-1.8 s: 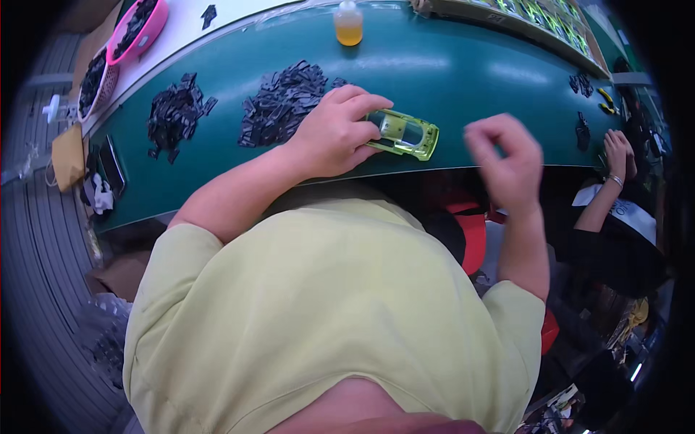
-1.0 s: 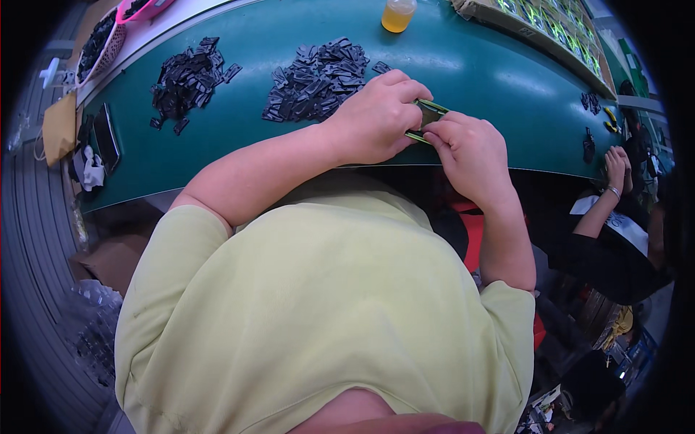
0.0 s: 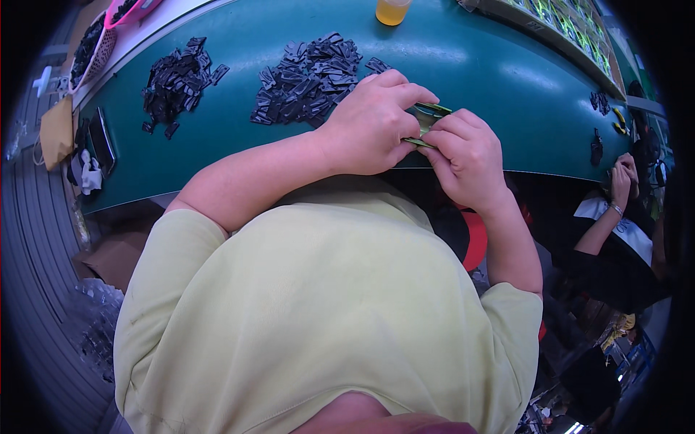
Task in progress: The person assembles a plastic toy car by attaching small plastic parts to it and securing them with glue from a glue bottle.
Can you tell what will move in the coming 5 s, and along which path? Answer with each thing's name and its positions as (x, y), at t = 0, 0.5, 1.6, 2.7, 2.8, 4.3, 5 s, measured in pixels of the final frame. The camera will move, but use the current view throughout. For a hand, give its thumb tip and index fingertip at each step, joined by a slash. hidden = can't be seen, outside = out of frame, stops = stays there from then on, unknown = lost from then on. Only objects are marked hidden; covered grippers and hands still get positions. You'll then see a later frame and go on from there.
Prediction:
green toy car body: (426, 125) (426, 127) (414, 115) (413, 174) (414, 173) (399, 57) (402, 70)
left hand: (407, 141)/(411, 133) (405, 141)/(400, 135) (412, 98)/(403, 85) (413, 112)/(407, 126) (413, 112)/(408, 127) (346, 13)/(341, 29) (353, 25)/(351, 42)
right hand: (429, 149)/(432, 142) (430, 149)/(431, 141) (455, 123)/(452, 122) (441, 135)/(439, 128) (440, 135)/(439, 128) (387, 110)/(400, 90) (376, 109)/(380, 99)

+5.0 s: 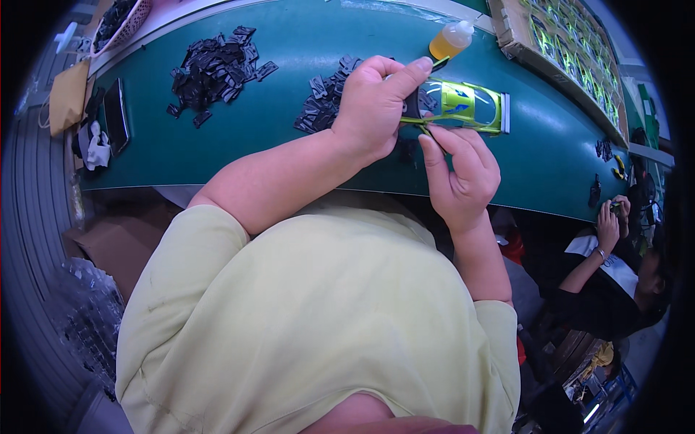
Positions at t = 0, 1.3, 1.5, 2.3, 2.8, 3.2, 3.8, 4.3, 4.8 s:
green toy car body: (447, 106) (440, 120) (468, 127) (522, 24) stops
green toy car body: hidden (547, 31) (547, 31) (547, 31) (543, 32) (599, 65) (370, 210) (236, 156) (224, 152)
small black plastic part: hidden outside outside outside outside outside outside outside (336, 1)
left hand: (420, 57)/(411, 71) (415, 68)/(408, 85) (436, 96)/(432, 84) (446, 135)/(445, 122) (447, 140)/(443, 129) (450, 145)/(448, 133) (356, 195)/(375, 152) (261, 163)/(242, 125) (258, 164)/(237, 126)
right hand: (424, 140)/(432, 132) (482, 147)/(488, 111) (515, 156)/(508, 133) (529, 38)/(530, 37) (536, 53)/(550, 58) (593, 75)/(585, 79) (469, 173)/(430, 183) (385, 99)/(383, 105) outside

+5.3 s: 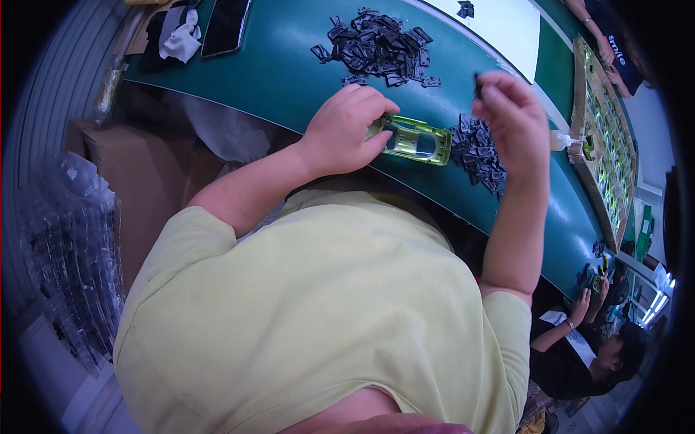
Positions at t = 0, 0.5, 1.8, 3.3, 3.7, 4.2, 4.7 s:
green toy car body: (409, 139) (415, 141) (409, 135) (411, 140) (408, 143) (424, 130) (424, 128)
left hand: (385, 133)/(391, 114) (393, 123)/(403, 112) (383, 117)/(383, 108) (397, 121)/(400, 114) (394, 133)/(396, 121) (396, 149)/(410, 107) (395, 148)/(410, 107)
right hand: (490, 89)/(481, 78) (429, 137)/(429, 128) (406, 133)/(410, 133) (427, 134)/(430, 130) (424, 141)/(427, 136) (476, 15)/(484, 25) (476, 15)/(484, 23)

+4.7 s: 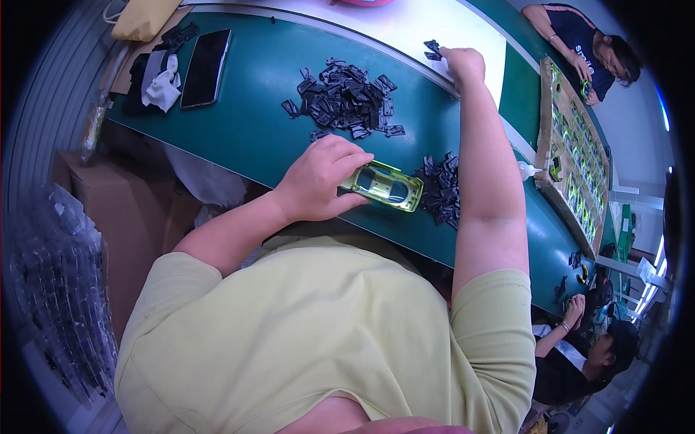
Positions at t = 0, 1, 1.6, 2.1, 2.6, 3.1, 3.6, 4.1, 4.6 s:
green toy car body: (381, 184) (377, 188) (373, 189) (375, 189) (380, 189) (384, 189) (409, 173) (449, 156) (449, 175)
small black plastic part: (433, 54) (375, 197) (367, 197) (364, 197) hidden hidden hidden hidden hidden
left hand: (360, 197)/(372, 158) (355, 196)/(374, 168) (356, 195)/(374, 169) (356, 197)/(373, 172) (361, 202)/(368, 192) (365, 199)/(366, 198) (397, 184)/(396, 180) (456, 106)/(443, 114) (451, 126)/(446, 142)
right hand: (439, 52)/(447, 58) (393, 203)/(392, 198) (391, 206)/(379, 198) (391, 207)/(376, 200) (385, 209)/(385, 183) (382, 208)/(385, 204) (422, 191)/(428, 173) (472, 143)/(465, 139) (468, 147)/(468, 142)

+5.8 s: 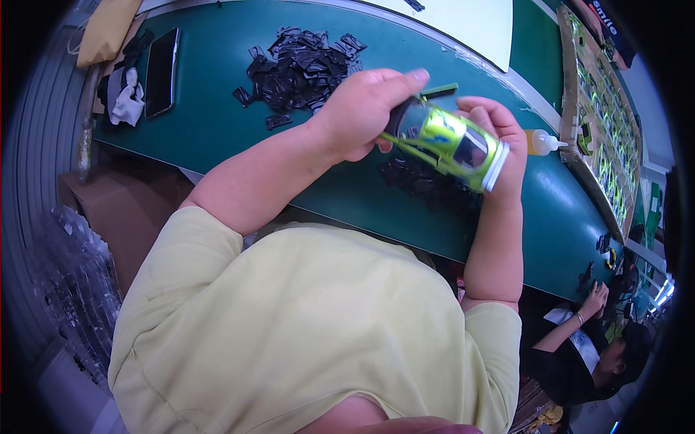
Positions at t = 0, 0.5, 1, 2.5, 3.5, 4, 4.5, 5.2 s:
green toy car body: (440, 139) (436, 104) (428, 84) (432, 102) (430, 89) (426, 106) (426, 132) (608, 174)
left hand: (421, 77)/(419, 106) (399, 46)/(414, 67) (386, 35)/(389, 61) (406, 55)/(403, 79) (385, 36)/(398, 67) (404, 50)/(390, 86) (398, 62)/(389, 97) (427, 124)/(428, 124)
right hand: (471, 113)/(464, 104) (430, 146)/(429, 109) (426, 139)/(440, 116) (413, 133)/(420, 129) (415, 131)/(430, 134) (419, 135)/(438, 88) (436, 158)/(468, 120) (600, 182)/(606, 176)

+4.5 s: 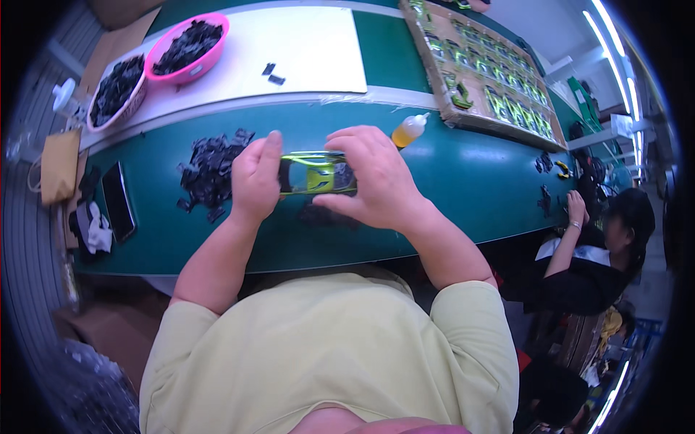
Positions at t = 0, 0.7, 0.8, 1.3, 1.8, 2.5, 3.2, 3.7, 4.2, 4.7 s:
green toy car body: (315, 174) (505, 108) (495, 101) stops
glue bottle with amber liquid: (408, 131) (408, 131) (408, 131) (408, 131) (455, 114) (405, 110) (404, 113) (398, 123) (390, 124) (390, 124)
left hand: (276, 134)/(284, 162) (314, 168)/(318, 167) (315, 166)/(316, 169) (345, 177)/(340, 174) (397, 178)/(394, 168) (345, 138)/(349, 128) (346, 139)/(349, 130) (346, 142)/(347, 135) (349, 144)/(349, 137) unknown
right hand: (332, 188)/(337, 149) (504, 120)/(506, 111) (500, 115)/(497, 99) (415, 143)/(425, 112) (450, 103)/(441, 101) (423, 104)/(411, 99) (414, 111)/(400, 106) (390, 125)/(398, 114) (384, 126)/(395, 114) (384, 126)/(395, 114)

